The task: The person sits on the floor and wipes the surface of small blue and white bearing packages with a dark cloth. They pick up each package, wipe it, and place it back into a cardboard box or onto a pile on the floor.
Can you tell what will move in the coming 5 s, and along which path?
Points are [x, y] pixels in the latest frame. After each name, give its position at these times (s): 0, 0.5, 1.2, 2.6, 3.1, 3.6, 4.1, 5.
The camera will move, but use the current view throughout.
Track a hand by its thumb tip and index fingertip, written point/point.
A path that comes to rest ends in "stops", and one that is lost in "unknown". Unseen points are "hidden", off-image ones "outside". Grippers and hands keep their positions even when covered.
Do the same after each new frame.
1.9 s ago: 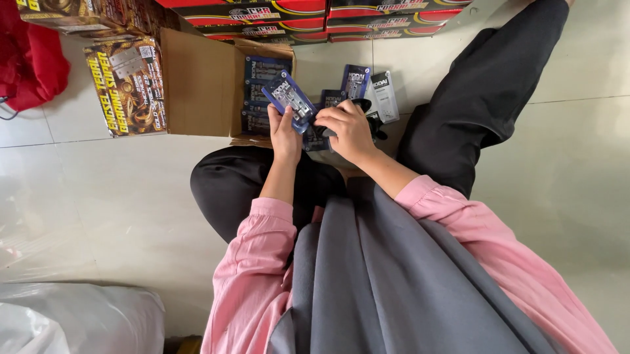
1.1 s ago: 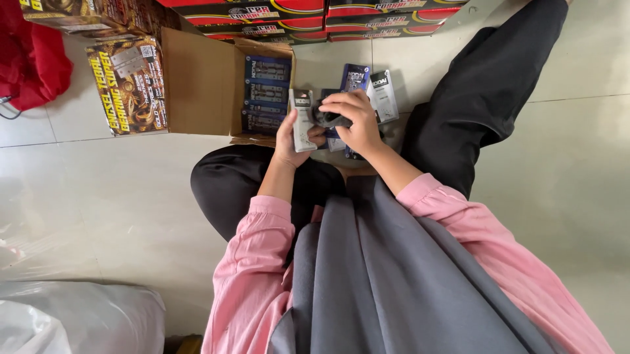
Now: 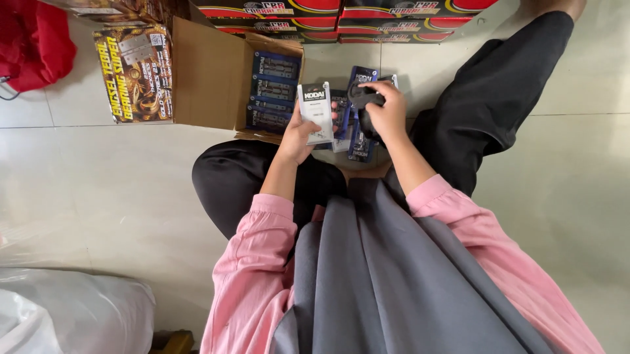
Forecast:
dark gray cloth: [366, 106] [362, 111] [355, 113] [371, 115] [387, 120] [381, 117] [373, 131] [354, 129]
blue and white Kodai package: [316, 112] [269, 92] [276, 69] [280, 65] stops
left hand: [321, 128]/[311, 89] [256, 84]/[245, 77] [278, 73]/[260, 70] [289, 83]/[259, 57] [337, 136]/[325, 98] [338, 130]/[343, 95] [322, 108]/[317, 90] [313, 111]/[323, 92]
right hand: [372, 105]/[359, 86] [364, 111]/[355, 88] [355, 114]/[346, 93] [381, 104]/[383, 91] [393, 101]/[389, 84] [384, 98]/[388, 82] [374, 111]/[369, 96] [355, 116]/[347, 105]

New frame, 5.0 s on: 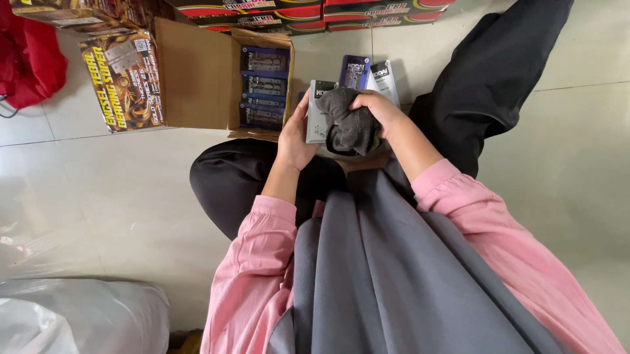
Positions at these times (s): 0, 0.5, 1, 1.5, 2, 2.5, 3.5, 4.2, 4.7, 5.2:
dark gray cloth: [348, 122] [358, 113] [338, 111] [336, 128] [336, 126] [355, 100] [341, 103] [344, 103] [338, 114] [338, 114]
blue and white Kodai package: [320, 111] [314, 115] [311, 114] [309, 113] [311, 114] [323, 119] [329, 127] [314, 112] stops
left hand: [304, 107]/[313, 86] [321, 115]/[314, 105] [298, 108]/[306, 106] [297, 107]/[303, 109] [299, 108]/[306, 109] [314, 110]/[319, 108] [320, 116]/[324, 119] [302, 107]/[310, 107] [300, 108]/[306, 103] [305, 108]/[306, 100]
right hand: [349, 109]/[340, 98] [358, 98]/[357, 77] [343, 113]/[327, 105] [338, 125]/[320, 116] [338, 125]/[321, 115] [364, 100]/[343, 95] [352, 108]/[335, 105] [353, 107]/[338, 106] [346, 114]/[332, 113] [346, 117]/[332, 112]

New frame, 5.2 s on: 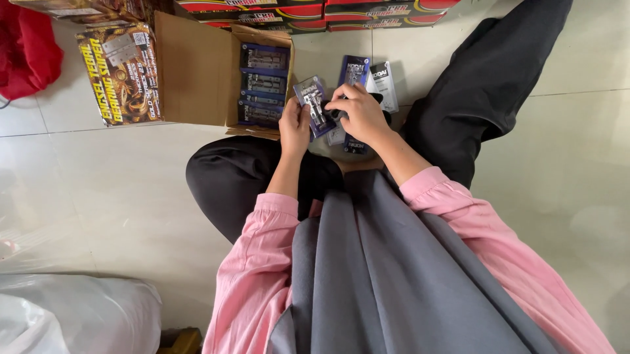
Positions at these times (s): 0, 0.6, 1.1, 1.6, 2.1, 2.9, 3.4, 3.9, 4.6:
dark gray cloth: [337, 112] [327, 119] [323, 117] [323, 114] [349, 100] [335, 100] [337, 99] [333, 105] [344, 92]
blue and white Kodai package: [315, 106] [309, 99] [319, 97] [316, 96] [306, 92] [297, 98] [299, 96] [297, 95] [307, 98]
left hand: [304, 106]/[306, 98] [305, 110]/[285, 91] [298, 103]/[303, 100] [297, 107]/[290, 88] [283, 105]/[277, 87] [301, 104]/[288, 90] [303, 104]/[291, 89] [301, 103]/[289, 88] [310, 107]/[299, 89]
right hand: [345, 116]/[331, 110] [337, 120]/[321, 114] [333, 120]/[320, 110] [334, 117]/[321, 108] [355, 97]/[341, 83] [347, 106]/[330, 98] [348, 104]/[335, 95] [342, 110]/[329, 103] [356, 95]/[339, 88]

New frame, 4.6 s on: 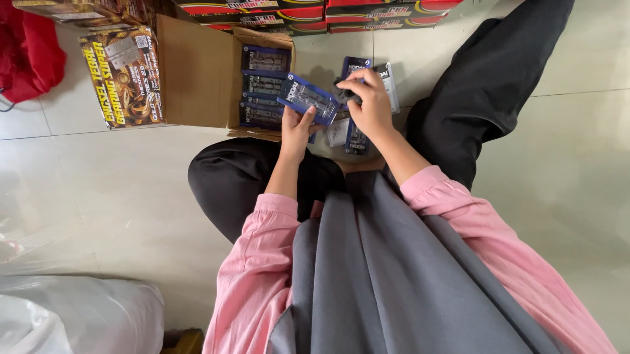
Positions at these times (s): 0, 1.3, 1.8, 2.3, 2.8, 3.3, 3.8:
dark gray cloth: [345, 93] [333, 120] [337, 130] [356, 142] [339, 102] [346, 100] [337, 111]
blue and white Kodai package: [308, 99] [309, 93] [307, 94] [312, 98] [333, 121] [324, 109] [316, 101]
left hand: [311, 108]/[300, 90] [309, 102]/[311, 94] [302, 107]/[302, 96] [302, 106]/[306, 97] [323, 116]/[326, 104] [312, 109]/[317, 97] [309, 106]/[309, 100]
right hand: [358, 96]/[340, 89] [341, 118]/[325, 110] [340, 123]/[322, 115] [353, 136]/[336, 130] [351, 106]/[333, 97] [354, 102]/[338, 93] [345, 114]/[331, 105]

